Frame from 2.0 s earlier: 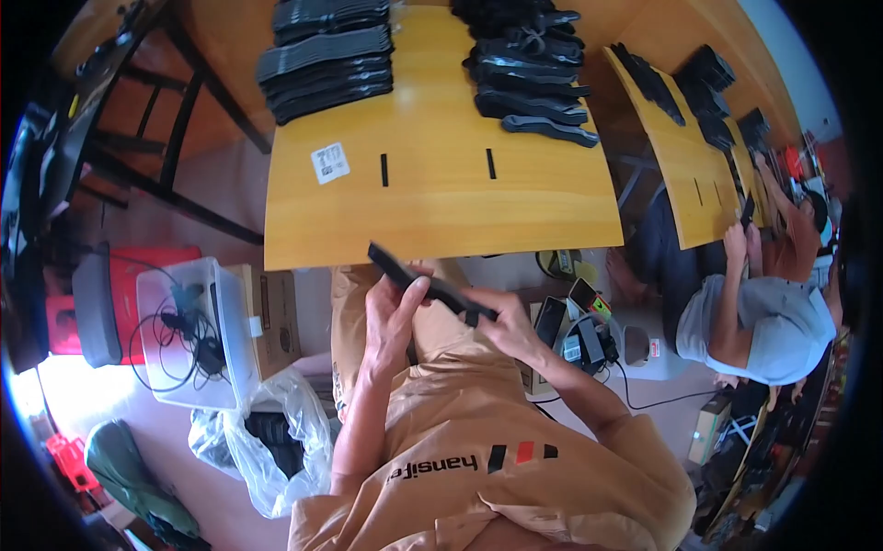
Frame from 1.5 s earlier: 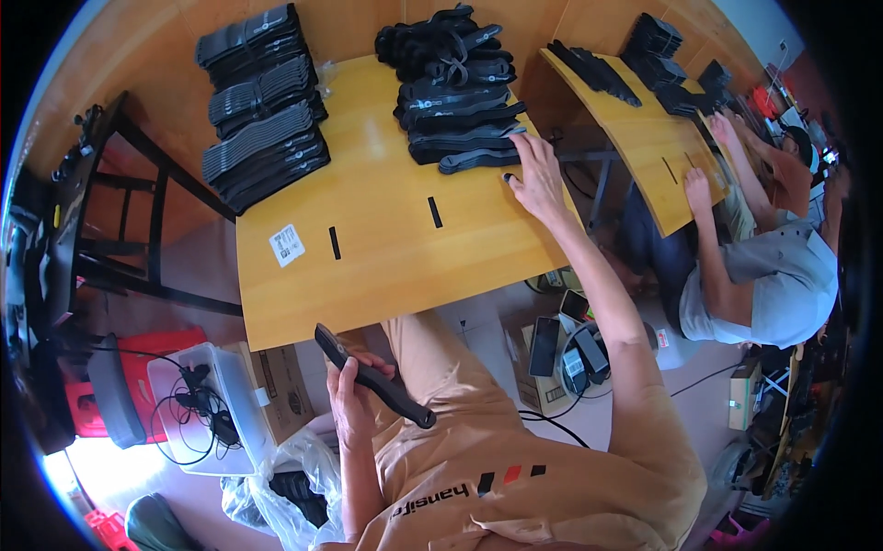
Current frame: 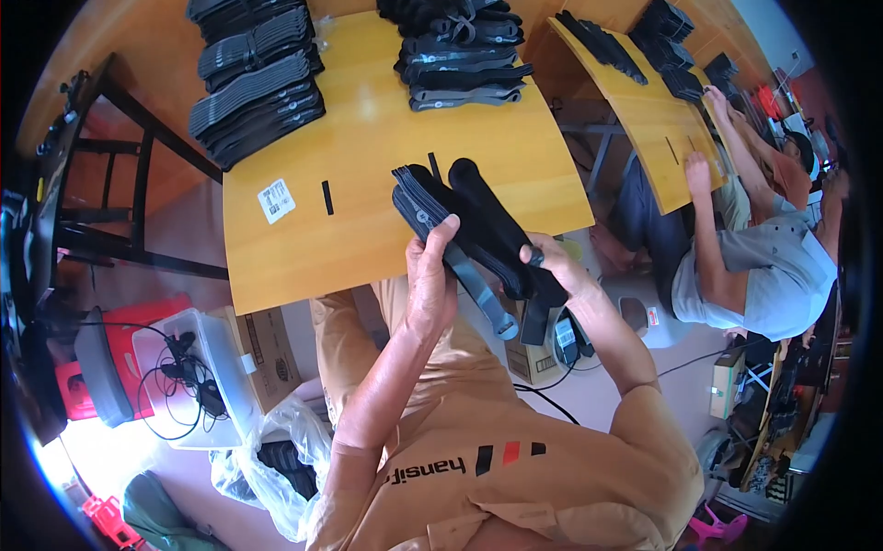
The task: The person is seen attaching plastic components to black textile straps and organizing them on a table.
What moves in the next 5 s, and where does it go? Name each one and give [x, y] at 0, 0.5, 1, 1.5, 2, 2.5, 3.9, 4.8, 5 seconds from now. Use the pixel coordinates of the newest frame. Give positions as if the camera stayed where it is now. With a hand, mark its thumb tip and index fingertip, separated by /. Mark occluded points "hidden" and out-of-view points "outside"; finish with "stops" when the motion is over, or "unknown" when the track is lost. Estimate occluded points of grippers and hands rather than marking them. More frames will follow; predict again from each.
stack of gray straps: [454, 260] [443, 267] [445, 263] [410, 299] [285, 335] [310, 352] [354, 343] [376, 335] [376, 331]
bundle of black straps: [472, 229] [467, 231] [470, 240] [435, 261] [300, 292] [329, 316] [544, 161] [550, 176] [550, 176]
bundle of black straps: [462, 236] [457, 241] [460, 246] [417, 275] [285, 313] [316, 335] [366, 328] [532, 178] [527, 178]
loose black strap: [502, 227] [504, 246] [509, 254] [558, 227] [595, 96] [460, 46] hidden hidden hidden
left hand: [451, 213]/[451, 220] [462, 234]/[453, 223] [483, 250]/[473, 240] [434, 261]/[426, 248] [274, 296]/[273, 277] [314, 322]/[313, 300] [364, 311]/[361, 292] [340, 307]/[362, 287] [347, 307]/[362, 286]
right hand: [522, 241]/[493, 236] [503, 263]/[486, 242] [494, 251]/[496, 237] [556, 231]/[538, 235] [586, 102]/[593, 82] [486, 54]/[468, 27] [566, 184]/[564, 162] [538, 222]/[538, 186] [540, 220]/[540, 188]

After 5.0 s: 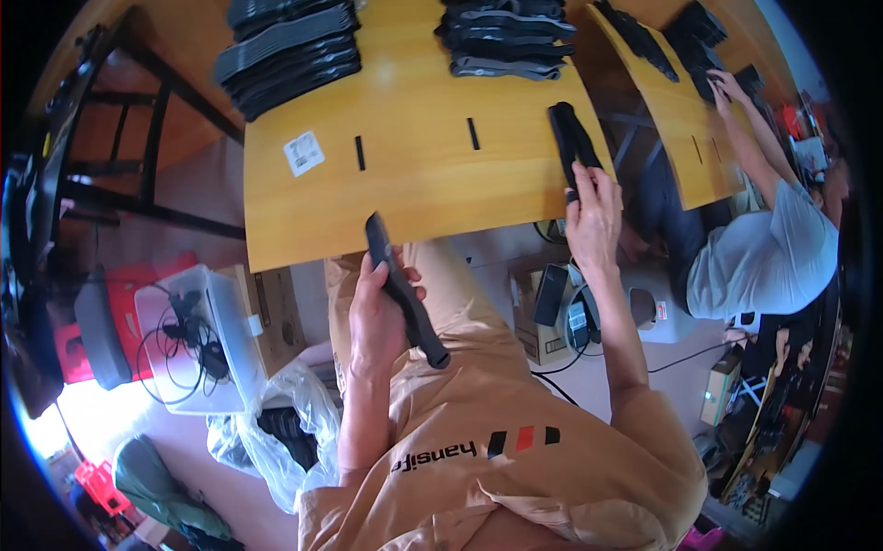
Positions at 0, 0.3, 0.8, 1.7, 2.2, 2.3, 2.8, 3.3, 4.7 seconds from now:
stack of gray straps: [404, 292] [422, 297] [428, 308] [399, 309] [373, 302] [369, 292] [381, 245] [371, 245] [322, 216]
left hand: [377, 265]/[393, 245] [416, 273]/[422, 256] [433, 286]/[435, 274] [404, 326]/[425, 317] [424, 349]/[405, 307] [421, 336]/[403, 295] [440, 298]/[415, 253] [424, 288]/[399, 248] [356, 277]/[344, 252]
right hand: [574, 198]/[579, 165] [486, 252]/[460, 226] [431, 258]/[422, 241] [460, 351]/[447, 327] [475, 353]/[451, 346] [478, 345]/[454, 338] [485, 307]/[467, 296] [472, 301]/[453, 292] [373, 277]/[364, 267]

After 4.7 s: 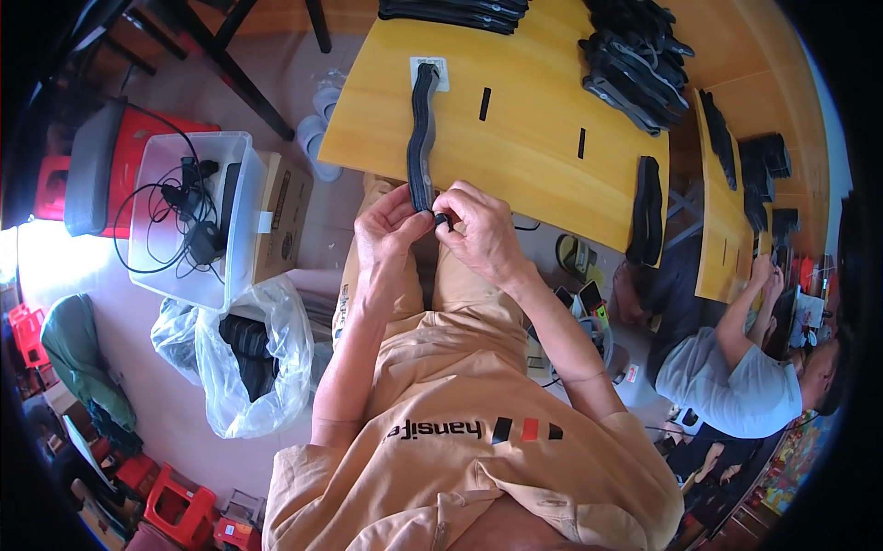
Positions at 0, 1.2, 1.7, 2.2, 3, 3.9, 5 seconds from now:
stack of gray straps: [421, 141] [419, 138] [412, 136] [405, 140] [405, 141] [388, 149] [397, 149]
left hand: [427, 216]/[420, 186] [418, 213]/[413, 184] [415, 213]/[414, 187] [421, 210]/[420, 192] [429, 213]/[424, 191] [425, 201]/[431, 200] [426, 221]/[401, 231]
right hand: [444, 222]/[444, 209] [438, 220]/[435, 209] [429, 224]/[433, 212] [444, 217]/[440, 207] [446, 217]/[444, 204] [446, 219]/[447, 204] [437, 230]/[435, 224]

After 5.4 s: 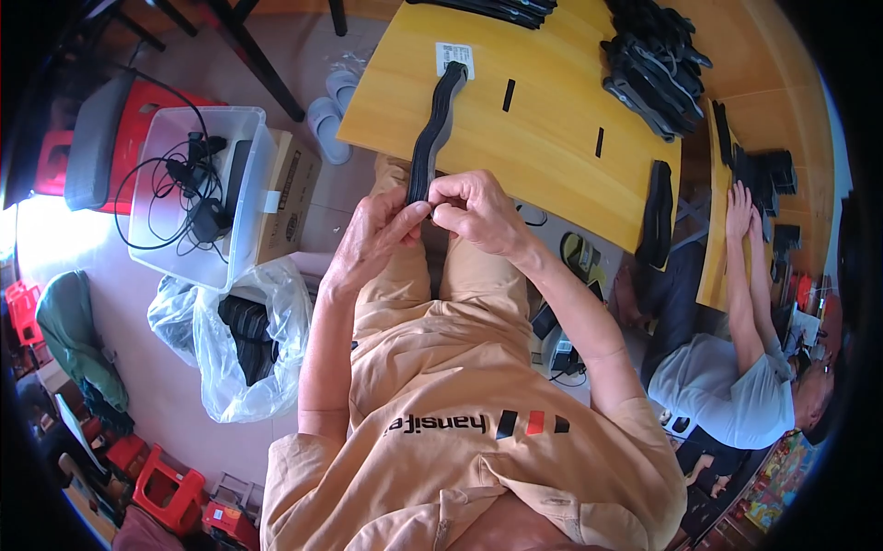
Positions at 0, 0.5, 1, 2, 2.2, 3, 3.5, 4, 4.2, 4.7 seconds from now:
stack of gray straps: [433, 135] [410, 133] [411, 154] [421, 277] [345, 297] [422, 89] [465, 64] stops
single gray strap with logo: hidden hidden hidden [508, 240] [586, 268] [633, 199] [585, 220] [557, 198] [565, 208] [558, 144]
left hand: [426, 203]/[417, 224] [409, 199]/[409, 223] [404, 212]/[418, 227] [377, 292]/[362, 321] [284, 313]/[282, 331] [405, 123]/[410, 180] [545, 154]/[545, 139] [559, 210]/[547, 211] [563, 216]/[548, 212] [509, 116]/[507, 122]
right hand: [442, 211]/[447, 217] [429, 216]/[444, 211] [441, 185]/[436, 211] [580, 199]/[569, 230] [688, 241]/[676, 263] [676, 253]/[675, 233] [648, 243]/[645, 222] [616, 247]/[616, 223] [604, 223]/[602, 200] [619, 183]/[613, 178]

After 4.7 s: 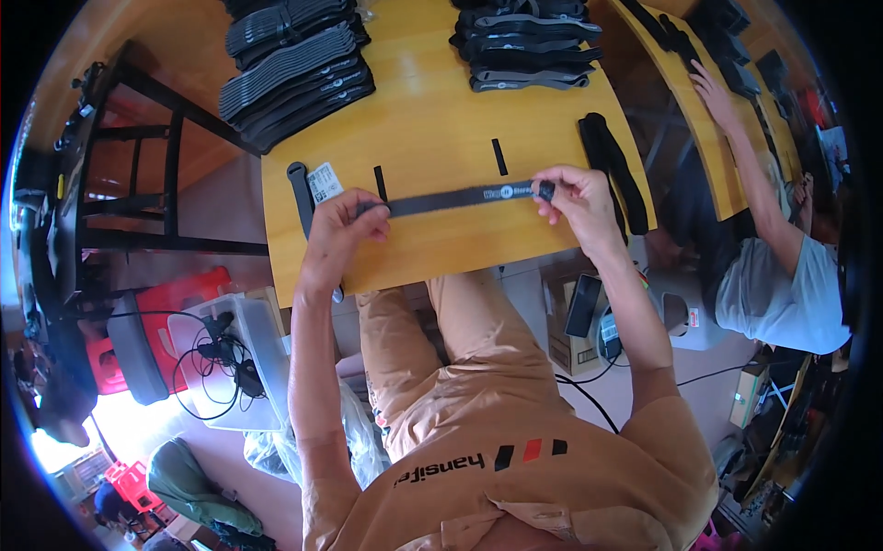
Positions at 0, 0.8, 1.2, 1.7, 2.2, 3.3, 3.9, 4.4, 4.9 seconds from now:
single gray strap with logo: [448, 200] [433, 152] stops
left hand: [386, 211]/[389, 215] [372, 163]/[362, 168] [371, 163]/[361, 167] [370, 162]/[361, 164] [371, 161]/[361, 164] [359, 166]/[356, 164] [424, 185]/[402, 142] [420, 195]/[401, 153] [419, 192]/[398, 152]
right hand: [540, 188]/[532, 186] [512, 138]/[502, 134] [508, 136]/[502, 134] [508, 137]/[503, 134] [508, 140]/[503, 135] [513, 140]/[507, 137] [460, 189]/[454, 145] [472, 186]/[478, 143] [489, 181]/[500, 139]

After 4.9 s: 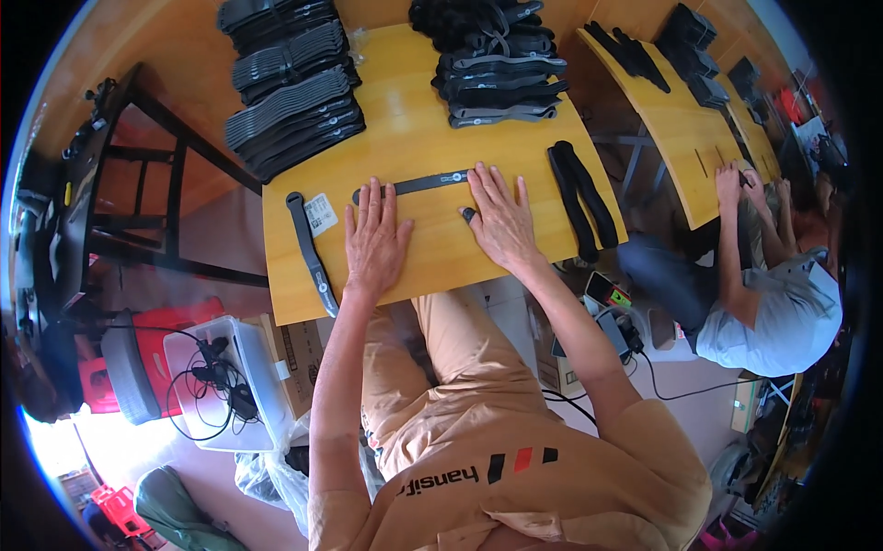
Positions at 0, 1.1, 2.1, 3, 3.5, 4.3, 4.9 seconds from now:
stack of gray straps: [309, 253] [309, 253] [314, 253] [353, 321] stops
right hand: [468, 210]/[477, 171] [517, 180]/[504, 174] [353, 298]/[336, 267] [443, 346]/[423, 343] [451, 350]/[429, 343] [454, 350]/[437, 342] [449, 346]/[437, 337]

